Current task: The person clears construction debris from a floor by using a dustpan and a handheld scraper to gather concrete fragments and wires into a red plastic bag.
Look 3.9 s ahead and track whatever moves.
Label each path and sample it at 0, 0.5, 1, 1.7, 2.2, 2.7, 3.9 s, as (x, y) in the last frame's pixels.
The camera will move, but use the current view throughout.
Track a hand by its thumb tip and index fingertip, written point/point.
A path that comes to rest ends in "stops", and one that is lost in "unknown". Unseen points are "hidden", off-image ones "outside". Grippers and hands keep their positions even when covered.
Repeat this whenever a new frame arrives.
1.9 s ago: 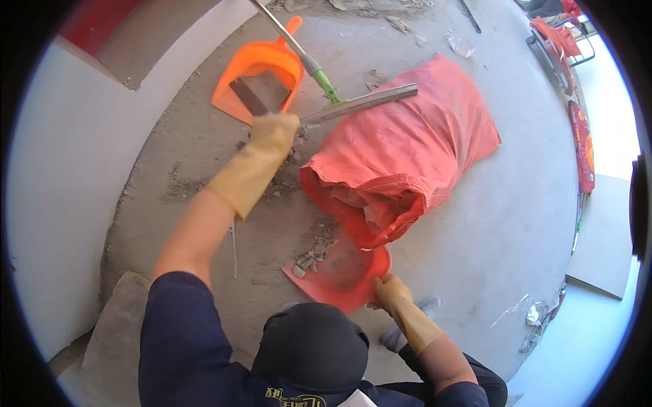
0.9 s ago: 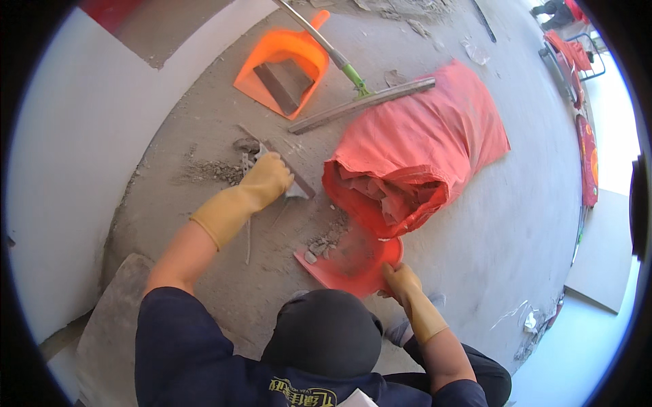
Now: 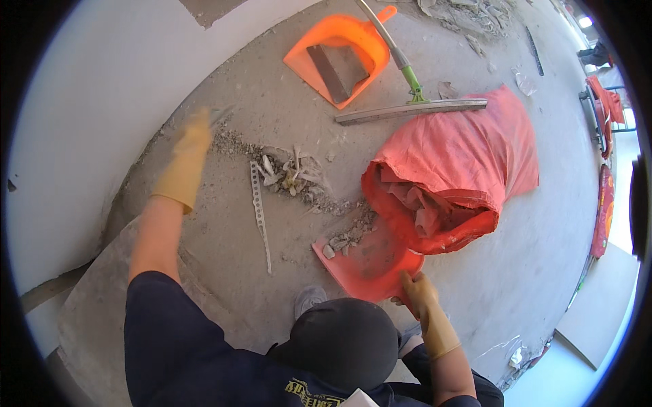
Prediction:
red plastic dustpan: (371, 260) (347, 237) (360, 248) (396, 262) (398, 281) (387, 278) (382, 273)
wide grey hand scraper: (216, 118) (288, 153) (357, 224) (270, 253) (229, 184) (331, 138) (301, 171)
pile of concrete fragments: (290, 175) (315, 195) (347, 233) (379, 270) (387, 278) (376, 269) (370, 261)
left hand: (209, 128)/(208, 123) (274, 168)/(277, 161) (335, 230)/(336, 222) (281, 247)/(269, 252) (247, 196)/(238, 196) (316, 157)/(316, 148) (297, 162)/(284, 145)
right hand: (404, 274)/(399, 279) (384, 251)/(381, 258) (378, 244)/(376, 246) (430, 271)/(425, 278) (425, 288)/(418, 295) (414, 284)/(408, 289) (408, 276)/(403, 284)

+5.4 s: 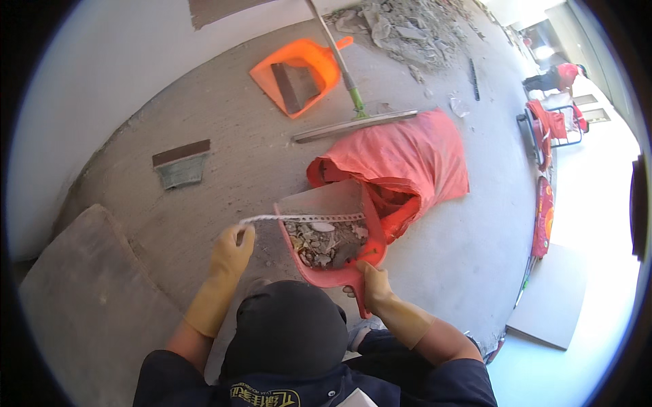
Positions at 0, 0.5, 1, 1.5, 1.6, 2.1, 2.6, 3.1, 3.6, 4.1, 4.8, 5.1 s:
red plastic dustpan: (331, 234) (361, 249) (370, 197) (357, 212) (362, 218) (367, 214) (376, 220) (363, 208) (363, 199) (353, 185) hidden hidden
wide grey hand scraper: (181, 165) (181, 165) (181, 165) (181, 165) (181, 165) (195, 158) (192, 159) (220, 193) (226, 197) (208, 153) (423, 184) (421, 174)
red woven debris sack: (399, 168) (400, 177) (417, 169) (411, 174) (404, 165) (401, 162) (401, 162) (401, 162) (401, 162) (401, 162) (422, 166) (412, 159)
left hand: (250, 231)/(247, 229) (311, 156)/(305, 156) (310, 145)/(296, 145) (311, 142)/(298, 146) (307, 127)/(296, 134) (192, 175)/(183, 162) (182, 181)/(179, 169) (206, 217)/(205, 201) (223, 223)/(209, 182) (203, 153)/(193, 148) (389, 147)/(384, 149) (386, 140)/(383, 146)
right hand: (359, 262)/(352, 265) (382, 251)/(371, 253) (385, 201)/(372, 199) (370, 211)/(353, 208) (379, 208)/(362, 205) (391, 213)/(376, 214) (398, 216)/(384, 219) (379, 200)/(359, 201) (380, 195)/(362, 194) (375, 185)/(356, 184) (419, 193)/(410, 205) (399, 211)/(410, 206)

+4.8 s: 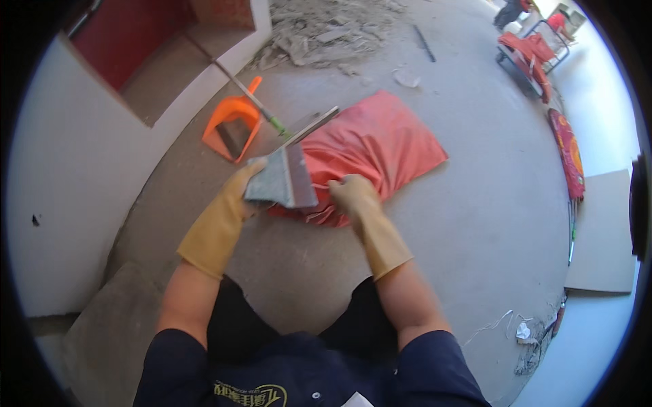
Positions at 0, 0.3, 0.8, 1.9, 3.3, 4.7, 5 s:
red plastic dustpan: hidden hidden hidden (267, 208) (363, 290) (174, 283) (215, 272)
wide grey hand scraper: (282, 179) (254, 174) (251, 193) (251, 200) (269, 303) (183, 281) (263, 270)
red woven debris sack: (367, 153) (353, 150) (348, 153) (343, 173) (354, 230) (349, 244) (347, 256)
left hand: (259, 161)/(270, 162) (253, 158)/(263, 162) (260, 175)/(268, 178) (279, 220)/(289, 225) (255, 289)/(267, 293) (201, 298)/(213, 303) (258, 284)/(254, 298)
right hand: (327, 183)/(333, 198) (319, 207)/(341, 197) (339, 198)/(336, 196) (341, 259)/(338, 266) (421, 289)/(448, 305) (415, 327)/(441, 345) (425, 345)/(452, 367)

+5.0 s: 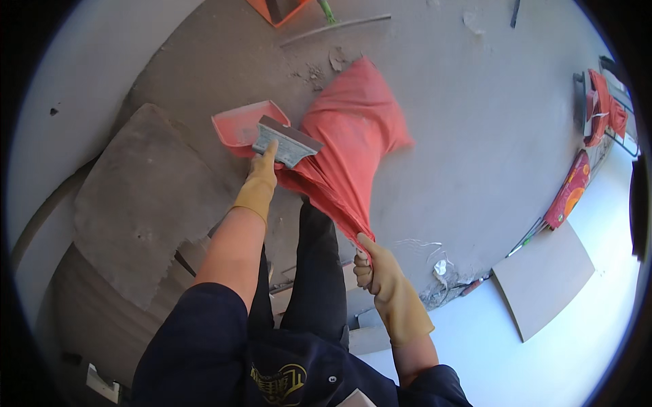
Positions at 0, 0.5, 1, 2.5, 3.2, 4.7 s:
red plastic dustpan: (242, 126) (274, 140) (307, 120) (447, 155) hidden (611, 94)
wide grey hand scraper: (286, 142) (283, 158) (303, 148) (406, 190) hidden (610, 94)
red woven debris sack: (346, 142) (363, 149) (401, 171) (391, 203) (418, 197) hidden
left hand: (276, 144)/(266, 150) (275, 148)/(273, 149) (300, 136)/(297, 129) (419, 182)/(413, 168) unknown
right hand: (361, 235)/(367, 255) (360, 244)/(358, 261) (387, 266)/(379, 286) (404, 188)/(376, 166) (377, 218)/(379, 210) (518, 249)/(511, 236)

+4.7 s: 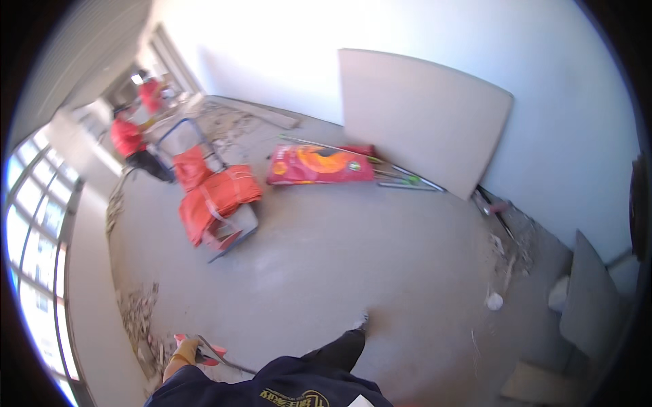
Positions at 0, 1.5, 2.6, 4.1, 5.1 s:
red plastic dustpan: (204, 351) (364, 104) (364, 175) (343, 360) (337, 355)
wide grey hand scraper: (205, 352) (355, 107) (377, 186) (352, 345) (344, 348)
red woven debris sack: hidden (452, 214) (459, 175) stops
left hand: (201, 344)/(200, 342) (357, 105)/(355, 106) (380, 184)/(372, 192) (343, 348)/(342, 351) (338, 346)/(338, 347)
right hand: (429, 380)/(422, 384) (469, 185)/(458, 189) (470, 153)/(462, 155) (454, 187)/(449, 191) (450, 208)/(446, 213)

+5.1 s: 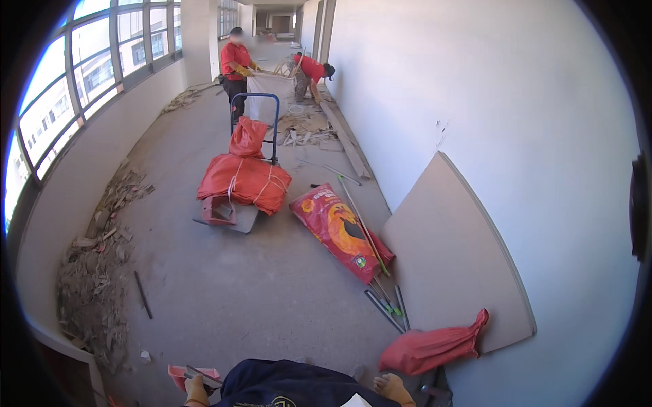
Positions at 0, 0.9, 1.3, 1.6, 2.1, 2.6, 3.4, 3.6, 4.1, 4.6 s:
red plastic dustpan: (194, 377) (201, 349) (194, 369) (195, 353) (274, 299) (333, 287) (399, 265) (441, 280) (454, 315) (438, 320)
wide grey hand scraper: (203, 380) (214, 358) (207, 374) (208, 358) (277, 306) (324, 289) (390, 272) (428, 283) (447, 341) (433, 342)
red woven debris sack: (433, 347) (433, 347) (433, 347) (433, 347) (433, 347) (433, 347) (432, 351) (432, 352) (426, 354) (415, 354)
left hand: (200, 375)/(201, 374) (210, 354)/(208, 352) (206, 369)/(206, 369) (204, 352)/(203, 349) (277, 299)/(277, 294) (320, 282)/(316, 283) (391, 264)/(387, 266) (427, 276)/(425, 279) (449, 333)/(443, 334) (436, 336)/(430, 336)
right hand: (387, 375)/(380, 374) (385, 387)/(382, 389) (385, 386)/(380, 387) (385, 396)/(380, 397) outside outside (456, 335)/(454, 341) (448, 342)/(446, 345) (436, 345)/(436, 343) (456, 368)/(459, 380)

